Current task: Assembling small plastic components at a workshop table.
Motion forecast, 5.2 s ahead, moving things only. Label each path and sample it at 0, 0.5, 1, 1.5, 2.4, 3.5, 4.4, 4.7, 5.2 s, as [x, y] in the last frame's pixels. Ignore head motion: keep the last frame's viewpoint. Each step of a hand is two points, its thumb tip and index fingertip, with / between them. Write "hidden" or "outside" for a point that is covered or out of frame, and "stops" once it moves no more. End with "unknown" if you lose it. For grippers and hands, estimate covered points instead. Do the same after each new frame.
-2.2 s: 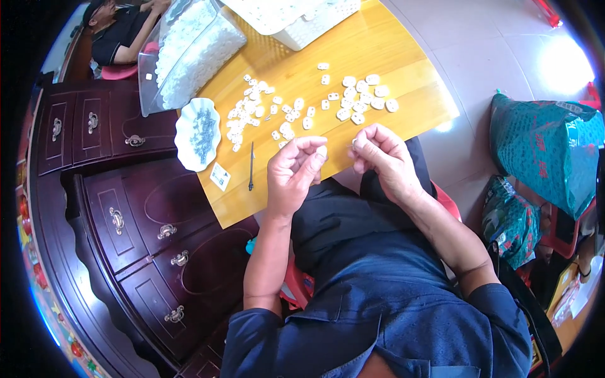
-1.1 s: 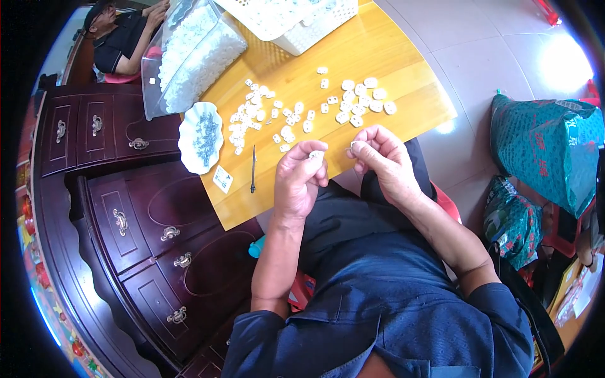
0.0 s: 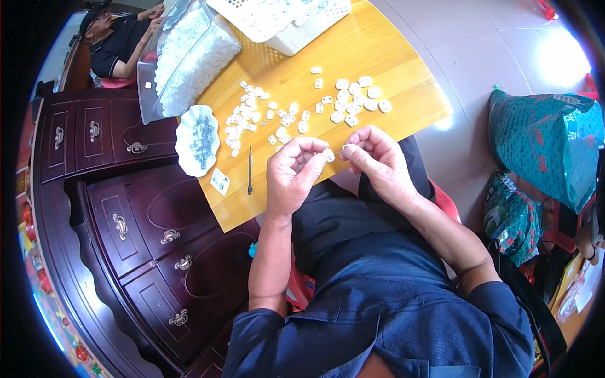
white oval plastic casing: [328, 155] [331, 156] [333, 157] [334, 159] [337, 157] [337, 158] [364, 116] stops
left hand: [322, 156]/[323, 147] [325, 156]/[326, 148] [326, 156]/[329, 149] [333, 155]/[336, 145] [339, 161]/[339, 144] [339, 159]/[339, 148] [257, 161]/[255, 162] [255, 162]/[254, 165] [250, 163]/[250, 163]
right hand: [350, 148]/[348, 145] [348, 150]/[347, 146] [343, 154]/[344, 151] [342, 153]/[337, 155] [348, 148]/[341, 156] [347, 151]/[341, 161] [373, 113]/[379, 112] [345, 111]/[346, 107] [312, 107]/[310, 105]

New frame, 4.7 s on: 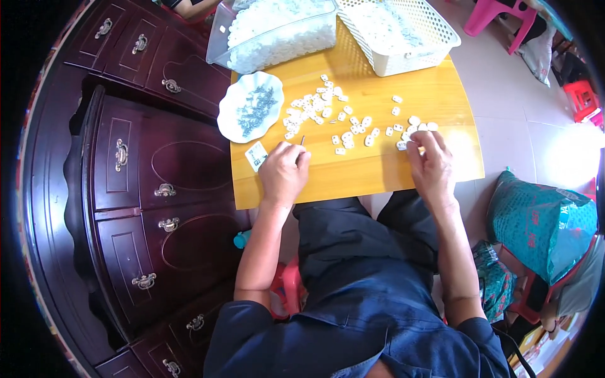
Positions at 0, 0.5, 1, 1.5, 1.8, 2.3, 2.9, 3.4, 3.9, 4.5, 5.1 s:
small white plastic insert: [340, 151] [340, 151] [340, 151] hidden hidden hidden hidden [394, 176] [392, 175] [392, 174] [398, 172]
left hand: [307, 152]/[305, 154] [301, 152]/[301, 151] [303, 152]/[302, 148] [307, 143]/[307, 137] [312, 135]/[308, 135] [336, 165]/[335, 166] [380, 180]/[380, 179] [383, 166]/[384, 167] [383, 168]/[384, 170] [383, 166]/[383, 171] [380, 164]/[379, 167]
right hand: [412, 144]/[415, 141] [386, 128]/[384, 125] [359, 139]/[358, 135] [341, 140]/[345, 140] [343, 158]/[344, 153] [374, 172]/[374, 174] [390, 177]/[382, 174] [395, 175]/[392, 173] [394, 176]/[390, 174] [394, 175]/[390, 172] [396, 172]/[396, 168]

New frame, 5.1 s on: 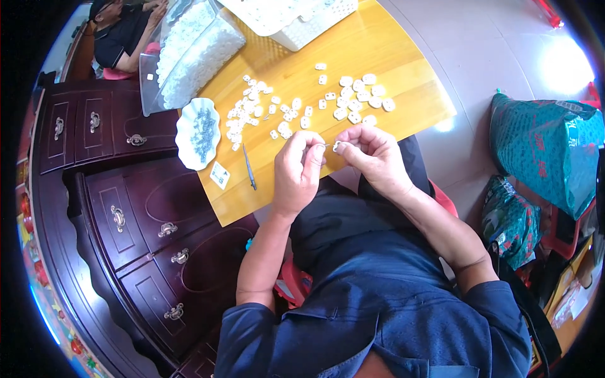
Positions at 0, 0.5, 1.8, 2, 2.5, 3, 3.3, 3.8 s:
left hand: [319, 144]/[320, 147] [321, 149]/[319, 149] [325, 146]/[324, 149] [327, 145]/[327, 148] [291, 137]/[292, 130] [313, 139]/[309, 135] [312, 134]/[309, 134] [319, 145]/[320, 144]

